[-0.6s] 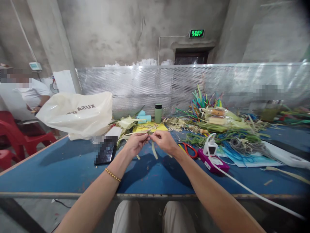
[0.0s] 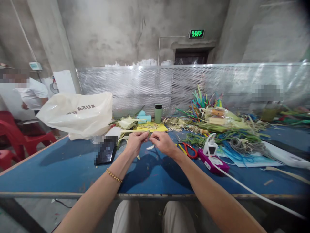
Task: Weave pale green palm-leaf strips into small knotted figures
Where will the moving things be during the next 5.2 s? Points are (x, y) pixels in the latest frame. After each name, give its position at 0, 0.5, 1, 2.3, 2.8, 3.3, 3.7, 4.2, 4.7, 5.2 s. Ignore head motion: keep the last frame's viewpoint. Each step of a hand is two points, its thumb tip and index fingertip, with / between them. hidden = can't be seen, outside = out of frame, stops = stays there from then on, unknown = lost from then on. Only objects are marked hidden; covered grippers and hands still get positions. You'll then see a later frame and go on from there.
left hand: (150, 133)/(149, 137) (157, 146)/(153, 149) (157, 141)/(154, 144) (153, 134)/(153, 139) (155, 141)/(153, 142) (149, 133)/(148, 134) stops
right hand: (150, 139)/(151, 142) (151, 139)/(153, 141) (152, 136)/(153, 138) (153, 132)/(155, 136) (152, 134)/(155, 138) (152, 131)/(152, 139) (152, 136)/(155, 142) (152, 135)/(155, 141) (151, 136)/(153, 141) (150, 137)/(152, 141)

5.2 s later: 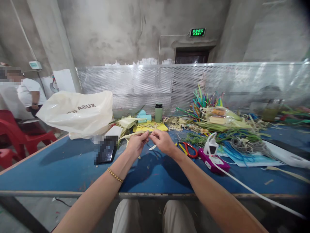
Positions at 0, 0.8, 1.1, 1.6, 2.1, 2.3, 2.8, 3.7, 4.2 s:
left hand: (151, 133)/(148, 134) (155, 137)/(155, 136) (154, 133)/(154, 135) (157, 138)/(155, 141) (153, 136)/(152, 132) (153, 135)/(152, 136) (153, 136)/(151, 137) (157, 136)/(153, 140) (158, 140)/(154, 145)
right hand: (150, 136)/(153, 141) (154, 130)/(157, 136) (153, 131)/(155, 134) (153, 134)/(156, 136) (153, 133)/(155, 138) (153, 134)/(154, 138) (153, 135)/(155, 139) (151, 131)/(154, 134) (151, 133)/(155, 137)

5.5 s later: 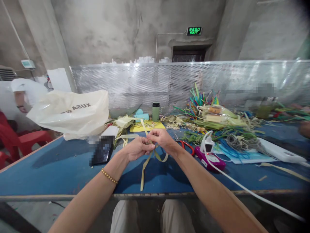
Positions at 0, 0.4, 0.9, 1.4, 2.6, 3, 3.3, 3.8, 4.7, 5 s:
pale green palm-leaf strip weaving: (151, 142) (150, 142) (148, 134) (149, 135) (146, 132) stops
left hand: (157, 148)/(152, 149) (157, 149)/(151, 150) (148, 133)/(147, 135) (152, 137)/(151, 139) (148, 132)/(147, 135) (146, 131)/(144, 132) (146, 130)/(144, 131) (147, 130)/(147, 134) (146, 131)/(143, 135) (147, 131)/(145, 138)
right hand: (146, 136)/(149, 139) (146, 136)/(148, 139) (151, 128)/(154, 137) (148, 133)/(152, 136) (146, 134)/(147, 138) (145, 134)/(146, 139) (144, 135)/(145, 141) (149, 131)/(150, 135) (149, 135)/(150, 138) (148, 134)/(148, 137)

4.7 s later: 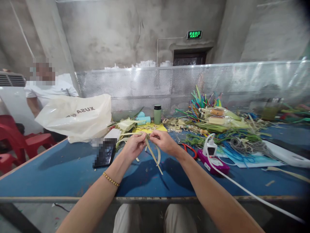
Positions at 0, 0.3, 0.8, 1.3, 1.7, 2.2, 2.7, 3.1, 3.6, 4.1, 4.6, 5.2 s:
pale green palm-leaf strip weaving: (147, 137) (148, 136) (150, 136) (150, 136) (148, 136) (148, 134) (150, 136) (151, 139) (153, 139) stops
left hand: (148, 134)/(145, 138) (149, 134)/(147, 141) (151, 137)/(151, 136) (151, 136)/(149, 137) (150, 136)/(149, 136) (149, 135)/(149, 135) (152, 138)/(151, 139) (153, 142)/(151, 142) (154, 142)/(153, 144) (156, 146)/(154, 148) (157, 147)/(152, 149) (154, 143)/(153, 144)
right hand: (151, 138)/(152, 141) (149, 137)/(150, 140) (152, 137)/(153, 139) (150, 137)/(152, 141) (150, 138)/(151, 141) (151, 133)/(151, 140) (150, 134)/(152, 137) (150, 136)/(152, 139) (155, 129)/(156, 136) (151, 136)/(154, 139) (149, 136)/(152, 139) (153, 130)/(154, 136)

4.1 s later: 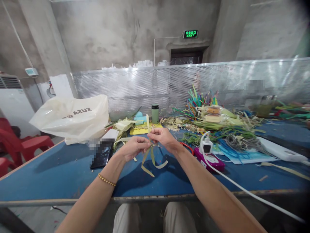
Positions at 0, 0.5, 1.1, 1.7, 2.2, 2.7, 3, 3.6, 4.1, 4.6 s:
pale green palm-leaf strip weaving: (150, 140) (150, 142) (150, 140) (147, 135) (147, 134) (146, 135) (147, 134) (147, 134) (144, 135) (144, 135)
left hand: (152, 145)/(150, 147) (153, 146)/(149, 149) (150, 143)/(150, 143) (148, 138)/(148, 137) (147, 136)/(148, 136) (148, 136)/(145, 134) (148, 136)/(146, 129) (146, 134)/(145, 133) (143, 133)/(144, 134) (143, 132)/(143, 136)

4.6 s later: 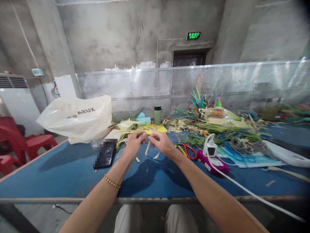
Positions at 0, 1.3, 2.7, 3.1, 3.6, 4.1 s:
pale green palm-leaf strip weaving: (147, 136) (152, 140) (151, 137) (150, 137) (150, 137) (148, 136)
left hand: (146, 133)/(147, 137) (155, 146)/(153, 147) (152, 139)/(150, 141) (151, 139)/(150, 139) (152, 139)/(150, 139) (149, 136)/(148, 137)

